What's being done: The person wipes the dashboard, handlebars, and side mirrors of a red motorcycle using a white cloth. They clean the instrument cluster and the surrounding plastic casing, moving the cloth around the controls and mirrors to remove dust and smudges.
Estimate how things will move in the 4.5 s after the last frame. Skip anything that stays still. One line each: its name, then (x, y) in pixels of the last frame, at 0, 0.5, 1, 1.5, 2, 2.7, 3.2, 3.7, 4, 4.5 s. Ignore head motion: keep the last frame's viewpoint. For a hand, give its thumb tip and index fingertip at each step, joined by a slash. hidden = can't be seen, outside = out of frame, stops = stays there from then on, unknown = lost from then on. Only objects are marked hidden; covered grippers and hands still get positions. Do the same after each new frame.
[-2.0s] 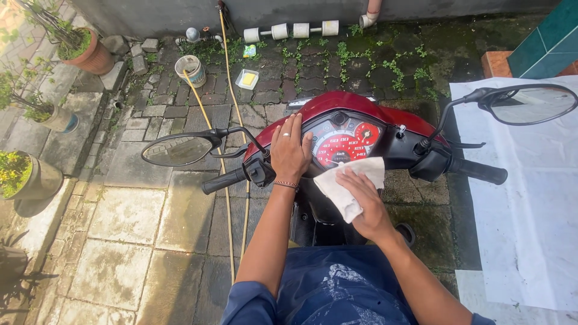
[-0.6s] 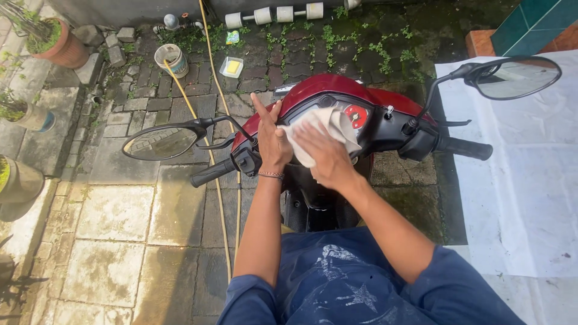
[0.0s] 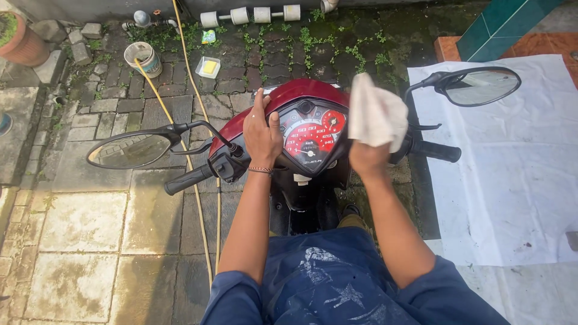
white cloth: (376, 115) (363, 161) (422, 158) (432, 125) (417, 138) (418, 146) (413, 147) (415, 147) (444, 143) (360, 145)
left hand: (276, 113)/(260, 88) (277, 115)/(265, 90) (332, 100)/(333, 82) (376, 88)/(404, 90) (439, 183)/(428, 170) (389, 316)/(410, 313) outside unknown
right hand: (364, 114)/(375, 90) (367, 171)/(370, 156) (408, 167)/(418, 148) (434, 122)/(444, 109) (391, 147)/(426, 121) (420, 148)/(420, 130) (417, 152)/(422, 134) (417, 157)/(424, 134) (447, 147)/(455, 136) (341, 151)/(349, 134)

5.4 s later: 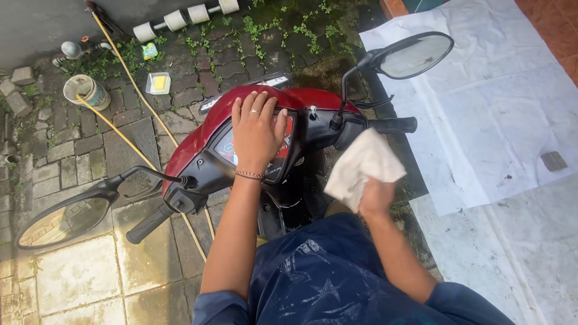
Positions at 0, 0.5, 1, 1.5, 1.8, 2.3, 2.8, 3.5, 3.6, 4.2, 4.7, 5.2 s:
white cloth: (363, 167) (364, 144) (386, 129) (427, 132) (358, 143) (387, 158) (351, 136) (337, 125) (320, 86) (311, 159) (266, 183) (334, 115)
left hand: (284, 111)/(275, 99) (304, 127)/(299, 108) (306, 126)/(304, 107) (309, 135)/(303, 106) (306, 125)/(302, 106) (302, 124)/(296, 107) (253, 112)/(248, 105) (224, 137)/(210, 122) (220, 135)/(209, 120) (199, 159)/(202, 123) (184, 152)/(191, 117) (210, 146)/(208, 115)
right hand: (354, 166)/(363, 156) (359, 151)/(352, 136) (378, 132)/(389, 123) (415, 133)/(427, 131) (345, 147)/(353, 132) (387, 157)/(401, 149) (335, 137)/(343, 122) (336, 130)/(345, 111) (310, 107)/(318, 85) (309, 163)/(302, 154) (266, 203)/(252, 198) (321, 121)/(336, 103)

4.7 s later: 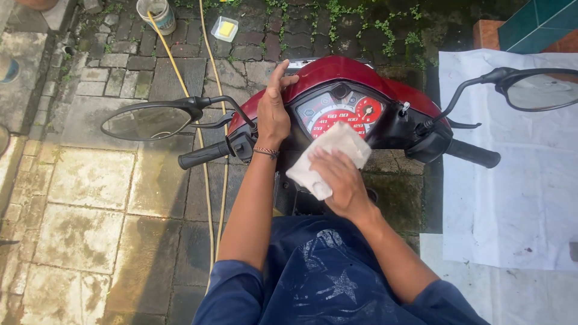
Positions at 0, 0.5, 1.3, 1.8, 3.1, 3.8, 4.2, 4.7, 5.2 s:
white cloth: (329, 157) (426, 119) (406, 135) (404, 174) (414, 145) (426, 84) (316, 145) (306, 192) (283, 110)
left hand: (272, 93)/(287, 65) (297, 99)/(303, 70) (315, 101)/(312, 78) (326, 108)/(320, 82) (323, 109)/(313, 82) (255, 123)/(257, 85) (250, 128)/(262, 92) (298, 200)/(308, 188) (292, 130)/(283, 103)
right hand: (321, 176)/(309, 165) (411, 120)/(434, 109) (394, 145)/(410, 132) (405, 178)/(414, 167) (391, 132)/(408, 116) (408, 99)/(428, 81) (312, 172)/(291, 151) (302, 188)/(304, 160) (324, 101)/(326, 78)

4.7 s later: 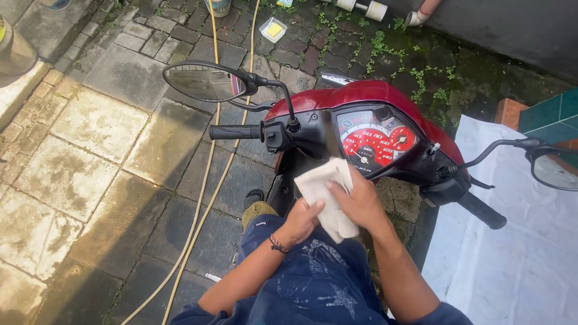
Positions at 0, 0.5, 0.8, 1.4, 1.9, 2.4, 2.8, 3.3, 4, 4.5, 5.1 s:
white cloth: (328, 194) (335, 110) (345, 166) (335, 119) (325, 179) (321, 157) (283, 154) (315, 182) (297, 149) (249, 133) (297, 171)
left hand: (317, 200)/(328, 192) (335, 132)/(337, 103) (336, 183)/(339, 164) (341, 140)/(340, 111) (319, 178)/(332, 184) (338, 169)/(341, 172) (308, 166)/(313, 165) (303, 178)/(313, 190) (302, 176)/(304, 152) (277, 155)/(275, 139) (281, 180)/(286, 161)
right hand: (328, 188)/(336, 164) (381, 113)/(389, 93) (378, 116)/(376, 97) (383, 116)/(374, 97) (382, 117)/(368, 102) (383, 117)/(366, 108) (381, 118)/(364, 112) (362, 117)/(360, 115) (352, 120)/(357, 118) (309, 115)/(317, 107) (308, 115)/(317, 107)

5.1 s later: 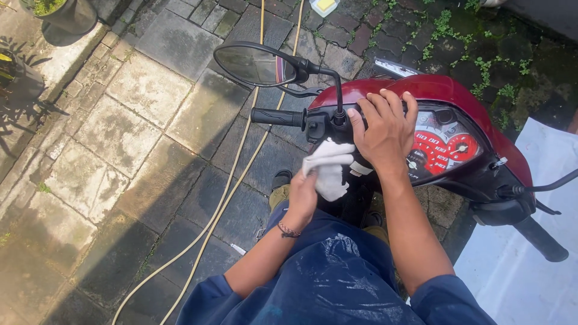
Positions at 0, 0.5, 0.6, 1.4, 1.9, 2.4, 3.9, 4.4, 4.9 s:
white cloth: (329, 166) (317, 142) (315, 136) (303, 131) (317, 132) (339, 176) (230, 116) (288, 130) (290, 139)
left hand: (312, 174)/(319, 155) (318, 155)/(322, 134) (316, 158)/(321, 137) (317, 149)/(310, 134) (339, 148)/(330, 128) (329, 175)/(329, 172) (264, 134)/(265, 125) (280, 146)/(282, 134) (274, 133)/(281, 126)
right hand: (348, 108)/(359, 100) (348, 110)/(359, 102) (348, 110)/(359, 102) (350, 111)/(360, 105) (348, 111)/(360, 104) (346, 110)/(357, 104) (324, 112)/(347, 91) stops

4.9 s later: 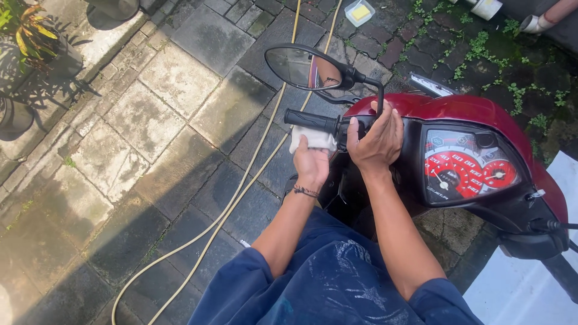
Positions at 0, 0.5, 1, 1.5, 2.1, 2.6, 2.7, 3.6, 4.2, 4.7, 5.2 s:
white cloth: (312, 139) (317, 117) (301, 116) (347, 68) (375, 103) (392, 182) (396, 212) outside outside outside (521, 211)
left hand: (298, 132)/(304, 125) (335, 136)/(331, 109) (284, 121)/(289, 109) (363, 96)/(347, 63) (377, 132)/(394, 100) (379, 190)/(389, 173) (378, 200)/(387, 188) (565, 213)/outside (551, 214)/outside (530, 179)/(547, 153) (534, 157)/(533, 147)
right hand: (355, 114)/(384, 98) (357, 115)/(386, 101) (364, 120)/(388, 103) (370, 131)/(385, 97) (462, 156)/(475, 137) (472, 163)/(496, 147) (462, 189)/(477, 168) outside outside outside (500, 225)/(513, 200)

